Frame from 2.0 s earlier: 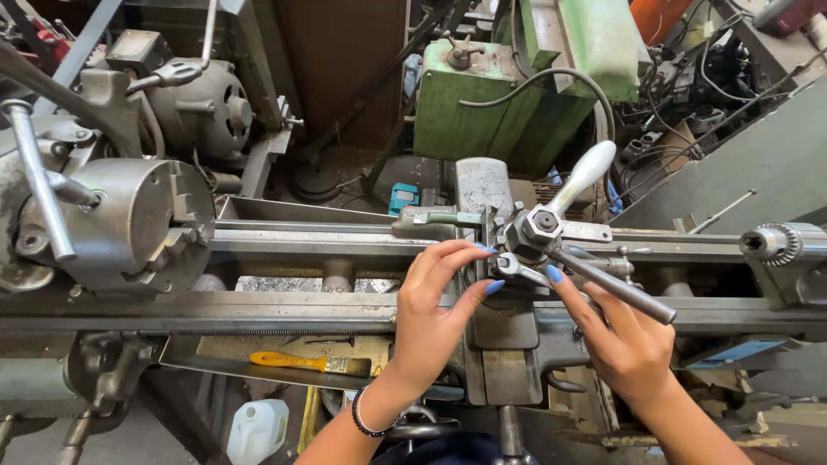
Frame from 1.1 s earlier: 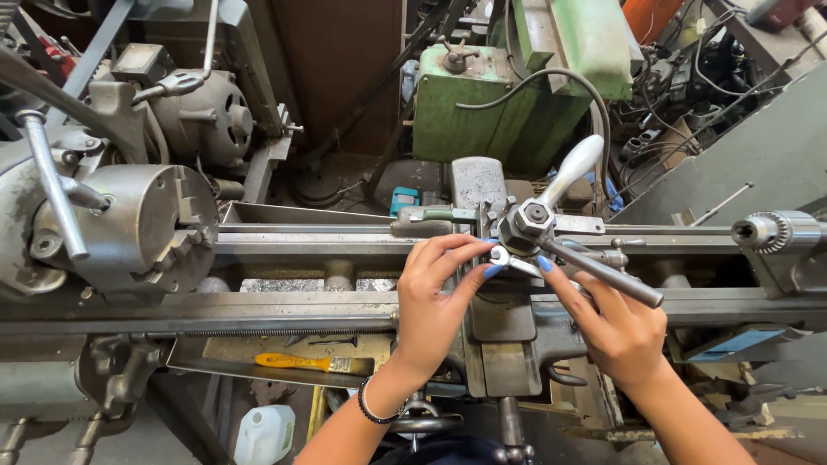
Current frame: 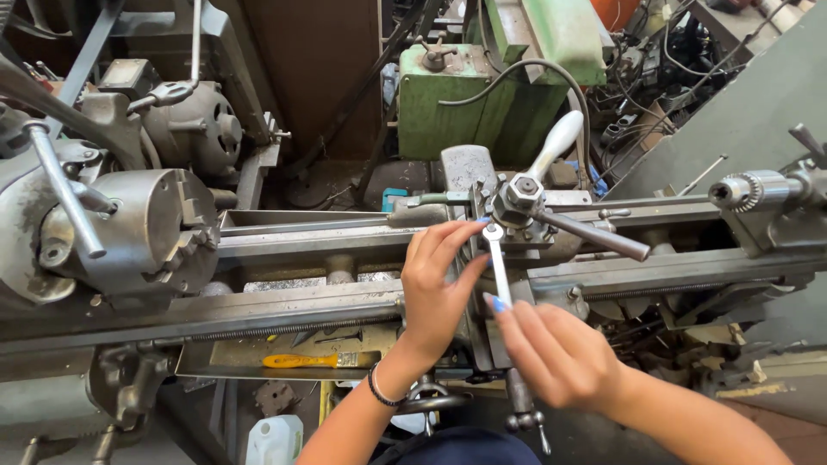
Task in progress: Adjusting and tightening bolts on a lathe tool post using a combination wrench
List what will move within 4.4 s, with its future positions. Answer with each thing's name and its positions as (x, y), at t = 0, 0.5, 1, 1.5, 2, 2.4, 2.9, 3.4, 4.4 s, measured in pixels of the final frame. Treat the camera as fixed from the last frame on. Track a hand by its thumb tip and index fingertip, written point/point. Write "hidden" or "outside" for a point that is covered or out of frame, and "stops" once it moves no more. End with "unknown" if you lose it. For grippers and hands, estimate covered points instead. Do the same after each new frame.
silver combination wrench: (503, 287) (436, 256) (485, 208) (555, 139) (536, 141) (541, 108) (547, 303) (545, 285) (531, 295)
left hand: (485, 252)/(483, 224) (471, 230)/(472, 208) (495, 231)/(474, 228) (496, 232)/(487, 229) (499, 235)/(482, 237) (494, 237)/(492, 230) (486, 269)/(465, 246) (506, 270)/(509, 264) (487, 241)/(489, 223)
right hand: (495, 321)/(503, 306) (408, 278)/(406, 263) (500, 202)/(467, 178) (541, 146)/(534, 114) (516, 144)/(511, 124) (521, 102)/(518, 88) (604, 377)/(565, 339) (562, 330)/(548, 317) (529, 322)/(517, 323)

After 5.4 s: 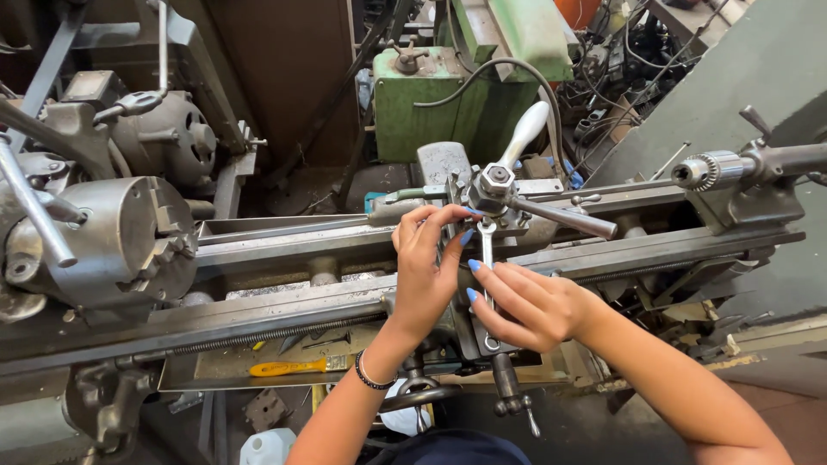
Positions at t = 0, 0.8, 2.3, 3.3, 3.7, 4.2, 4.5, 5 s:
silver combination wrench: (488, 279) (483, 274) (542, 249) (533, 282) (550, 227) (543, 250) (489, 279) (561, 262)
left hand: (464, 235)/(466, 215) (465, 234)/(478, 208) (487, 231)/(483, 208) (484, 246)/(476, 207) (484, 238)/(478, 205) (484, 238)/(479, 208) (483, 247)/(477, 209) (477, 243)/(469, 205)
right hand: (493, 306)/(473, 300) (483, 308)/(463, 300) (566, 255)/(578, 252) (550, 302)/(521, 282) (580, 226)/(584, 216) (568, 259)/(564, 256) (463, 300)/(465, 291) (600, 274)/(585, 265)

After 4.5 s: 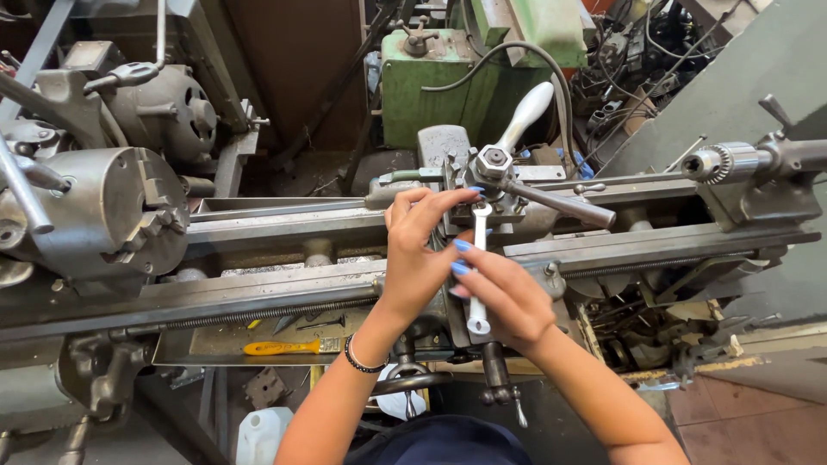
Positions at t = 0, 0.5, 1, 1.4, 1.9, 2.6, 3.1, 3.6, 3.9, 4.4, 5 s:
silver combination wrench: (479, 265) (556, 250) (546, 216) (496, 262) (548, 335) (614, 342) (557, 234) (534, 243) (504, 264) (561, 236) (550, 218)
left hand: (476, 232)/(470, 192) (470, 228)/(462, 188) (469, 229)/(461, 190) (471, 230)/(463, 191) (482, 228)/(465, 201) (462, 208)/(471, 215) (480, 229)/(472, 206) (478, 222)/(467, 192) (478, 223)/(469, 193) (471, 226)/(467, 198) (469, 221)/(467, 196)
right hand: (451, 285)/(454, 276) (595, 264)/(580, 254) (581, 221)/(574, 208) (474, 280)/(479, 276) (522, 360)/(532, 336) (597, 368)/(597, 352) (586, 247)/(594, 236) (542, 258)/(535, 253) (492, 287)/(477, 279) (595, 251)/(601, 233) (574, 220)/(582, 202)

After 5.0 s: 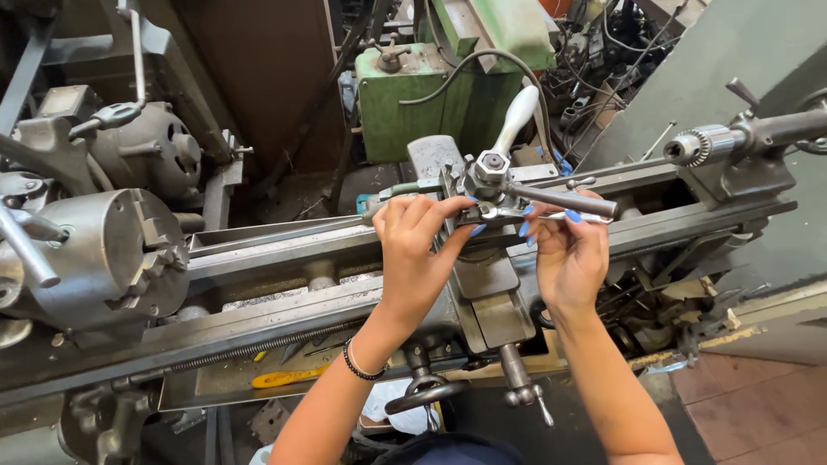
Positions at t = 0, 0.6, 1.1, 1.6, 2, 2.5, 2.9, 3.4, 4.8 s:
silver combination wrench: (549, 216) (500, 271) (557, 265) (557, 226) (552, 248) (552, 222) (549, 249) (478, 276) (554, 227)
left hand: (475, 228)/(471, 204) (463, 243)/(471, 205) (461, 235)/(471, 205) stops
right hand: (573, 215)/(578, 198) (475, 296)/(471, 281) (579, 286)/(570, 274) (588, 228)/(589, 208) (581, 261)/(593, 246) (584, 227)/(587, 199) (575, 260)/(586, 253) (452, 306)/(440, 289) (591, 231)/(590, 212)

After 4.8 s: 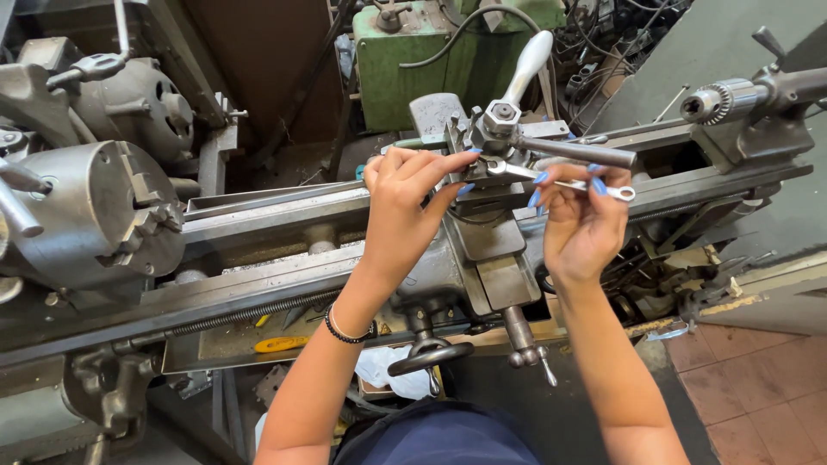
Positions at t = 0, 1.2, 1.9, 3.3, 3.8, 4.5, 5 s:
silver combination wrench: (560, 181) (584, 177) (575, 208) (501, 224) (488, 219) (502, 223) (507, 224)
right hand: (598, 184)/(598, 165) (624, 181)/(624, 165) (620, 222)/(600, 209) (469, 241)/(463, 225) (458, 243)/(459, 224) (464, 254)/(476, 224) (471, 262)/(482, 236)

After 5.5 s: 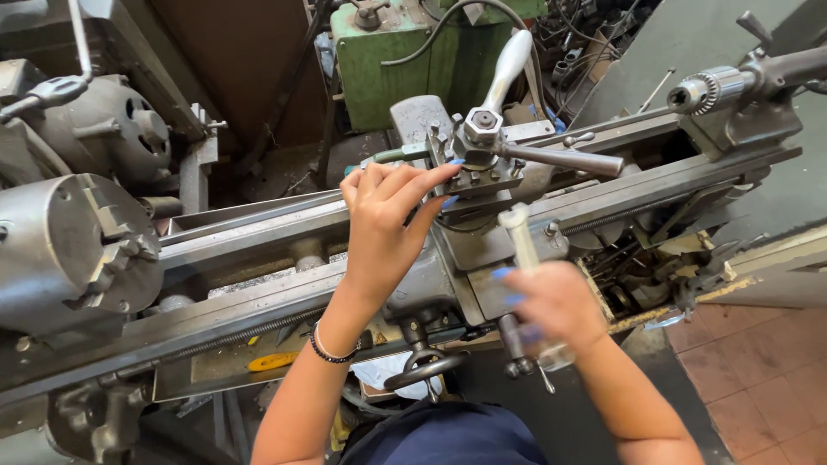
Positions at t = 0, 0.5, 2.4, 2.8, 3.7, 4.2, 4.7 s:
silver combination wrench: (534, 282) (604, 175) (613, 277) (625, 285) (627, 293) (612, 296) (625, 281)
left hand: (446, 197)/(455, 165) (478, 194)/(458, 170) unknown
right hand: (518, 317)/(518, 289) (638, 171)/(634, 158) (665, 298)/(650, 275) (683, 311)/(661, 279) (662, 305)/(662, 292) (646, 311)/(647, 295) (662, 299)/(661, 281)

